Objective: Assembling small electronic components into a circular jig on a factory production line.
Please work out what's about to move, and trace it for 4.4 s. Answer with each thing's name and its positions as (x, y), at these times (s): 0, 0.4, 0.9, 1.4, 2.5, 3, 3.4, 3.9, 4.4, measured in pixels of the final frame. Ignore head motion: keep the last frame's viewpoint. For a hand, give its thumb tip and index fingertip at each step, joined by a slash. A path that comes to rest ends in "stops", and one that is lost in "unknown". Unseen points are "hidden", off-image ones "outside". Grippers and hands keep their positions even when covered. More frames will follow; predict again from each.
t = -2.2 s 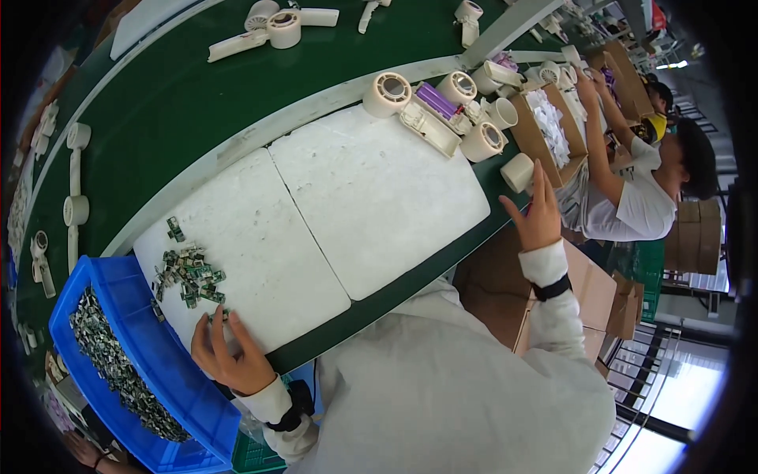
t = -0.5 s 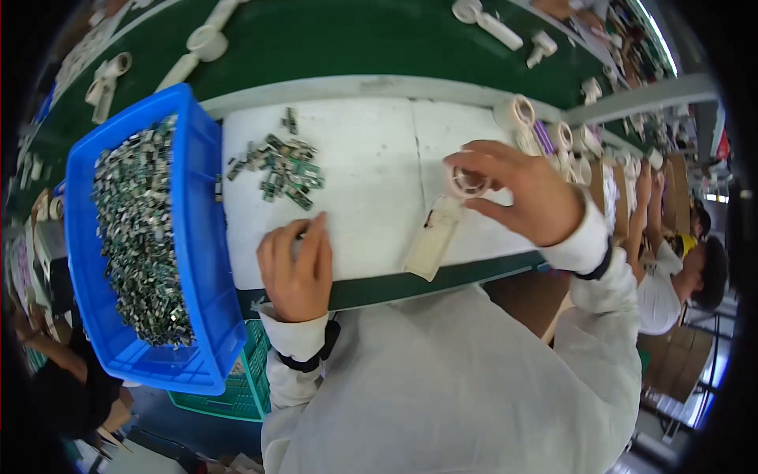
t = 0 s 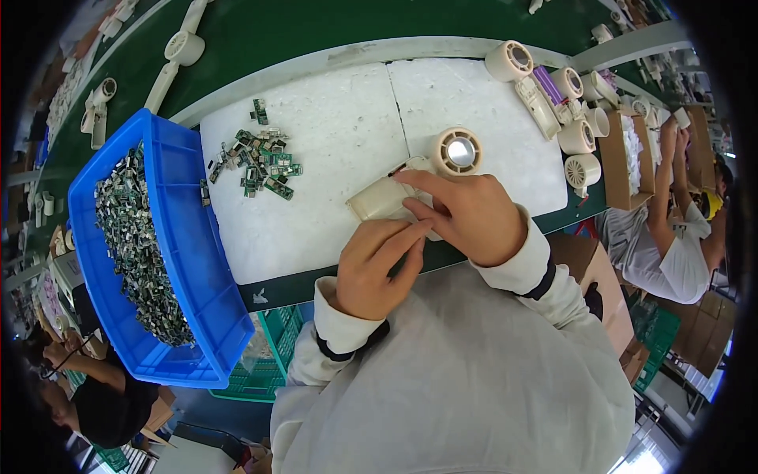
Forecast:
cream handheld fan housing: (417, 178) (415, 183) (421, 176) (419, 188) (432, 208) (416, 197) stops
small green circuit board: (331, 234) (372, 240) (424, 248) (366, 195) (403, 220) (384, 203) (386, 198) (396, 197) (392, 194)
left hand: (412, 243)/(423, 223) (403, 242)/(413, 221) (424, 255)/(434, 234) (372, 210)/(368, 180) (391, 233)/(401, 214) (378, 219)/(376, 199) (381, 211)/(379, 186) stops
right hand: (417, 209)/(401, 174) (405, 192)/(400, 162) (406, 189)/(404, 177) (407, 201)/(404, 185) (420, 228)/(415, 214) (413, 223)/(404, 204) (415, 213)/(406, 199) (416, 203)/(414, 188) (413, 200)/(414, 190)

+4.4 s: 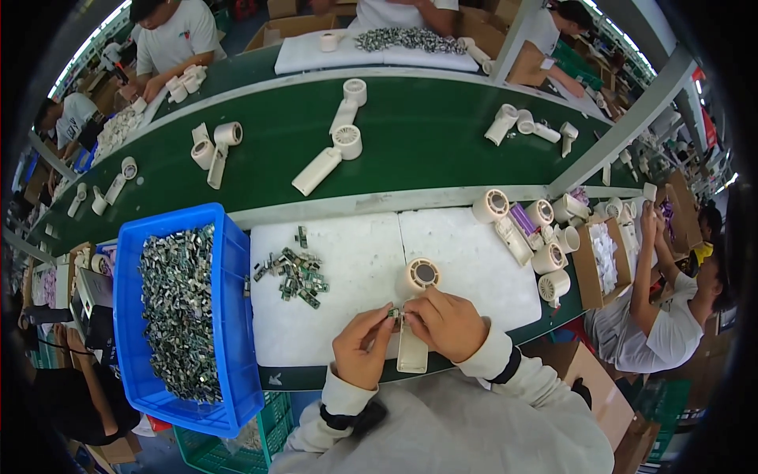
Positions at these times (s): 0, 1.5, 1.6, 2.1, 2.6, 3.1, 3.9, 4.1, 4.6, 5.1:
cream handheld fan housing: (416, 313) (425, 313) (426, 313) (426, 314) (419, 308) (482, 132) (461, 138) stops
small green circuit board: (394, 313) (397, 310) (399, 311) (396, 316) (398, 309) (480, 120) hidden hidden hidden hidden
cream handheld fan housing: (332, 156) (332, 156) (332, 156) (332, 156) (332, 156) (332, 156) (427, 202) (463, 277) (436, 295) (445, 287)
small green circuit board: hidden hidden hidden hidden hidden hidden (291, 290) (287, 298) (413, 343) hidden
left hand: (389, 325)/(390, 306) (387, 321)/(392, 301) (386, 321)/(392, 302) (388, 328)/(392, 309) (385, 324)/(386, 297) (305, 310)/(297, 293) (291, 302)/(284, 285) (289, 310)/(282, 291) (402, 355)/(420, 332) (424, 359)/(444, 344)
right hand: (411, 318)/(411, 310) (414, 316)/(414, 307) (414, 316)/(414, 308) (414, 318)/(413, 312) (412, 311)/(411, 302) (481, 124)/(479, 127) (449, 186)/(447, 160) (477, 258)/(475, 232) (436, 257)/(452, 246) (437, 317)/(429, 303)

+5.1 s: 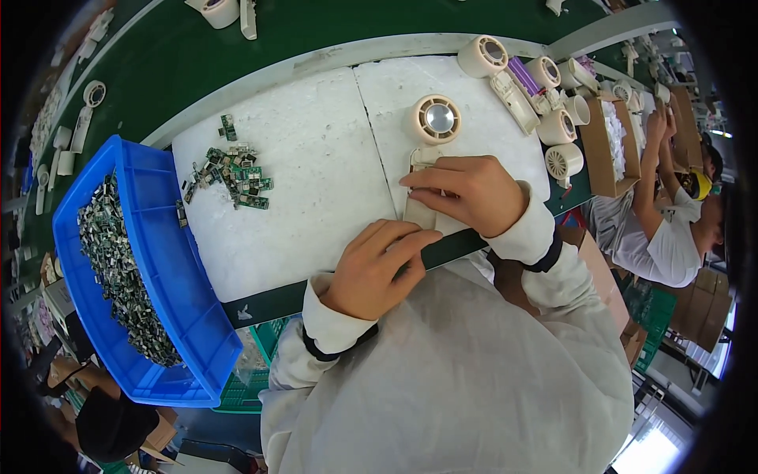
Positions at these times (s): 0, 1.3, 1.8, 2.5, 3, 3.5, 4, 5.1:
cream handheld fan housing: (429, 160) (427, 160) (424, 187) (425, 191) (430, 193) (417, 199) stops
small green circuit board: hidden (372, 194) (388, 188) (392, 195) (396, 199) (390, 196) (380, 191) (397, 203)
left hand: (412, 258)/(436, 239) (374, 212)/(368, 179) (385, 205)/(376, 173) (386, 212)/(385, 183) (389, 217)/(392, 191) (382, 212)/(382, 186) (375, 208)/(373, 182) (381, 219)/(388, 194)
right hand: (422, 200)/(410, 183) (412, 180)/(410, 170) (414, 200)/(410, 188) (415, 203)/(412, 188) (417, 209)/(418, 195) (405, 212)/(407, 200) (399, 211)/(402, 194) (418, 207)/(414, 195)

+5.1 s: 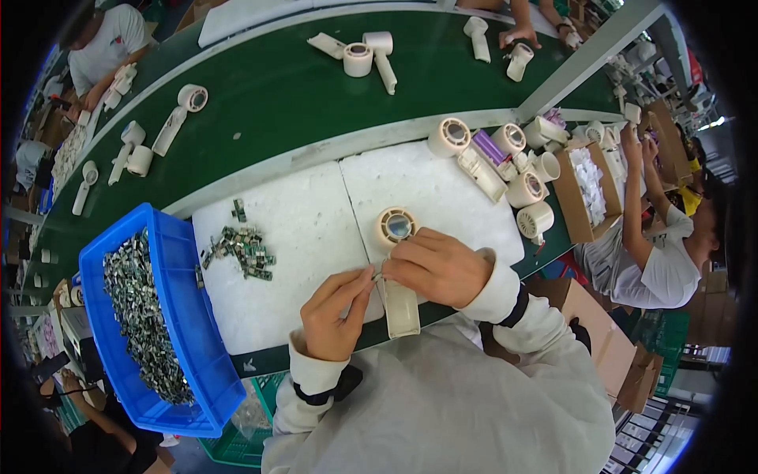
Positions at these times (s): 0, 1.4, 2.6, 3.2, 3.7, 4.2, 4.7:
cream handheld fan housing: (477, 37) (501, 39) (398, 234) (378, 246) stops
small green circuit board: hidden hidden (234, 286) (390, 296) (389, 302) (351, 267) (349, 268)
left hand: (366, 288)/(370, 267) (253, 324)/(249, 298) (237, 296)/(220, 273) (388, 307)/(396, 289) (387, 309)/(395, 294) (360, 274)/(352, 254) (360, 273)/(351, 255)
right hand: (397, 277)/(391, 267) (493, 44)/(500, 49) (412, 293)/(401, 288) (401, 266)/(373, 257) (387, 275)/(371, 264) (380, 272)/(373, 261) (375, 261)/(369, 248)

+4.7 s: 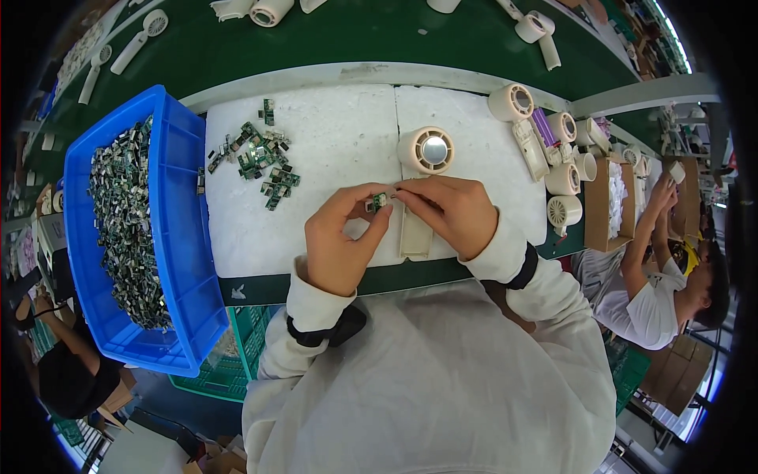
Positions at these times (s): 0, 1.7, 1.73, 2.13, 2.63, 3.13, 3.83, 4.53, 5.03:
cream handheld fan housing: (420, 190) (418, 205) (418, 206) (417, 216) (410, 216) (401, 210) (402, 222) (402, 205) (409, 210)
small green circuit board: (378, 203) (396, 211) (396, 212) (397, 222) (391, 222) (382, 212) (386, 212) (365, 215) (375, 220)
cream handheld fan housing: (522, 20) (522, 20) (522, 20) (522, 20) (522, 20) (549, 40) (559, 49) (508, 145) (499, 170)
cream fan housing with grille: (547, 40) (547, 40) (547, 40) (547, 40) (547, 40) (545, 12) (572, 52) (460, 113) (461, 121)
left hand: (388, 211)/(383, 190) (388, 220)/(396, 199) (387, 222)/(395, 201) (382, 234)/(392, 215) (383, 234)/(393, 217) (373, 218)/(374, 200) (376, 224)/(376, 203) (365, 227)/(364, 203) (364, 232)/(368, 209)
right hand: (407, 203)/(403, 186) (415, 218)/(412, 202) (414, 219)/(411, 204) (415, 232)/(411, 218) (404, 232)/(401, 217) (529, 25)/(540, 17) (551, 59)/(566, 49) (486, 181)/(496, 128) (474, 189)/(494, 154)

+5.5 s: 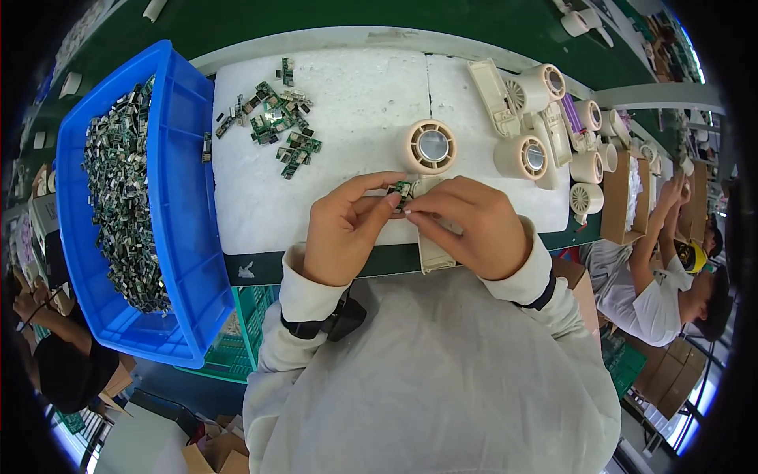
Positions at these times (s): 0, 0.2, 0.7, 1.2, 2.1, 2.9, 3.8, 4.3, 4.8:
cream handheld fan housing: (431, 190) (432, 188) (431, 185) (434, 186) (449, 167) (513, 17) stops
small green circuit board: (400, 192) (399, 189) (398, 188) (403, 192) (409, 172) hidden hidden hidden hidden
cream handheld fan housing: outside outside outside outside outside outside (445, 180) (432, 188) (443, 179)
small green circuit board: hidden hidden hidden hidden hidden (289, 162) (385, 233) (424, 258) (398, 206)
left hand: (393, 202)/(401, 178) (392, 203)/(399, 176) (389, 201)/(396, 175) (393, 206)/(401, 179) (353, 205)/(355, 171) (295, 177)/(286, 158) (384, 237)/(383, 212) (421, 266)/(431, 246) (398, 227)/(401, 200)
right hand: (425, 222)/(413, 208) (429, 209)/(422, 194) (422, 215)/(411, 198) (424, 203)/(423, 188) (439, 164)/(438, 150) (514, 1)/outside (441, 244)/(443, 240) (442, 212)/(431, 198) (437, 214)/(425, 191)

